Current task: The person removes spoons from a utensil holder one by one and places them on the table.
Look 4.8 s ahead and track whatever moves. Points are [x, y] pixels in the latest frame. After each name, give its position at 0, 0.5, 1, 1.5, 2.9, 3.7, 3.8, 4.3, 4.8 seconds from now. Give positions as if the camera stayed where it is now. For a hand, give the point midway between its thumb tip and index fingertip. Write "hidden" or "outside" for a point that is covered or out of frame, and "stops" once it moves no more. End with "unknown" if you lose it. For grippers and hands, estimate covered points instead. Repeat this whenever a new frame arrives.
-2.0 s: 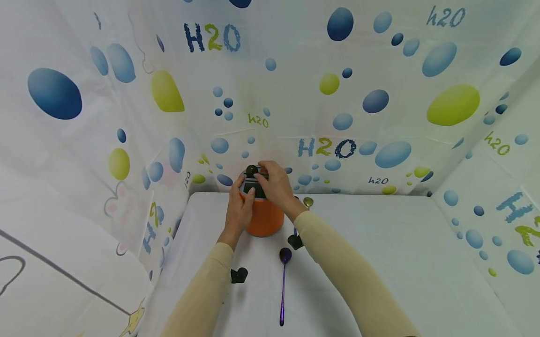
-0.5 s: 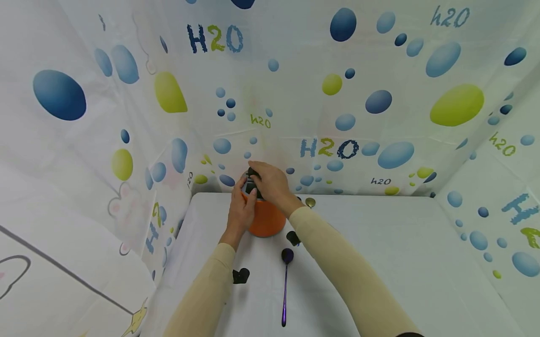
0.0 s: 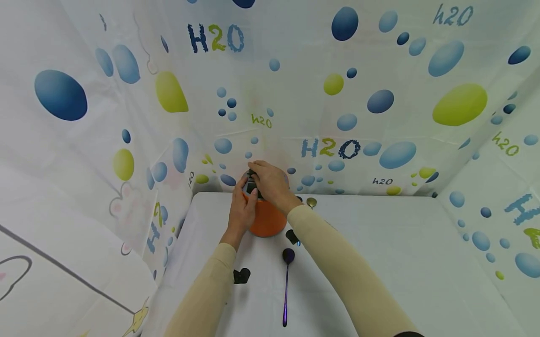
long black spoon: [252, 173] [253, 173] [257, 171] [261, 170] [263, 168] [263, 167] stops
right hand: [244, 169] [244, 169] [246, 166] [251, 163] [253, 152] [254, 147] [254, 146] [254, 145] [255, 142]

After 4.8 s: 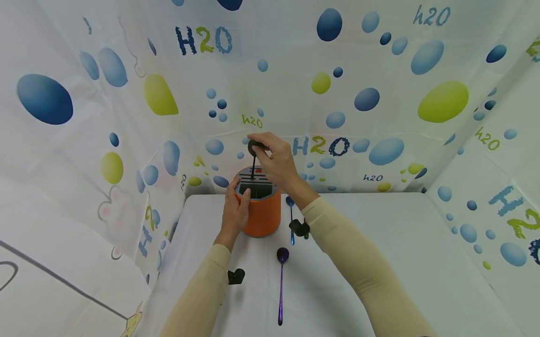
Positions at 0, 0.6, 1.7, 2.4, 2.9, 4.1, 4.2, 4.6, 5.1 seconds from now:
long black spoon: [254, 162] [252, 160] [262, 166] [265, 173] [269, 183] [277, 210] [277, 212] [282, 221] [285, 229]
right hand: [244, 141] [243, 138] [256, 144] [260, 151] [262, 161] [269, 186] [269, 188] [277, 196] [279, 200]

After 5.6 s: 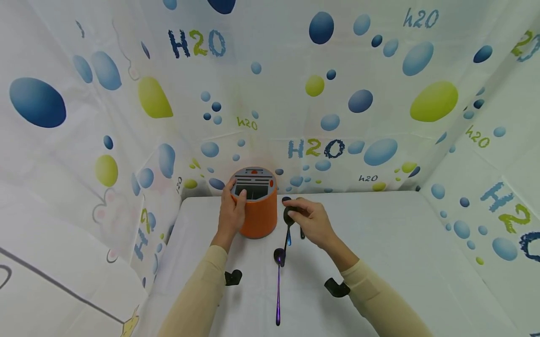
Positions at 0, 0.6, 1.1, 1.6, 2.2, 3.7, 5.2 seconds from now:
long black spoon: [286, 239] [289, 247] [291, 256] [292, 262] [293, 274] [297, 285] [293, 287]
right hand: [279, 208] [281, 215] [282, 222] [281, 226] [284, 237] [284, 246] [282, 251]

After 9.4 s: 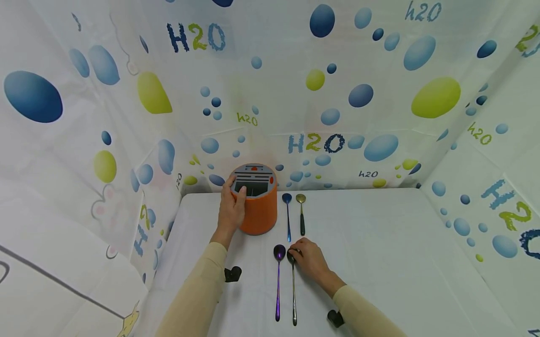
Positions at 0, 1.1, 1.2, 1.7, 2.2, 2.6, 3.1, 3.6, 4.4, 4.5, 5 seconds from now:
right hand: [283, 252] [284, 244] [284, 243] [283, 243] [289, 224] [289, 217] [288, 206] [285, 200] [289, 200] stops

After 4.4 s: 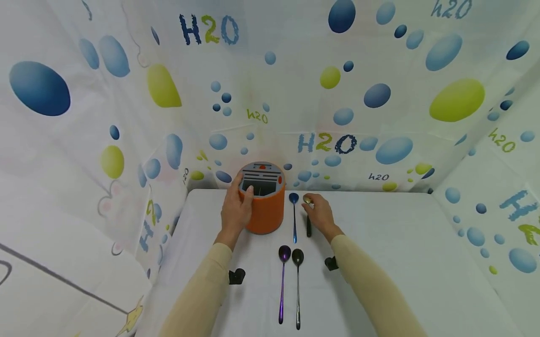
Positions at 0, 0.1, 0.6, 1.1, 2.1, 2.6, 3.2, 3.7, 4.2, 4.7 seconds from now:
right hand: [297, 200] [298, 200] [299, 198] [299, 198] [300, 201] [301, 201] [303, 196] [305, 195] stops

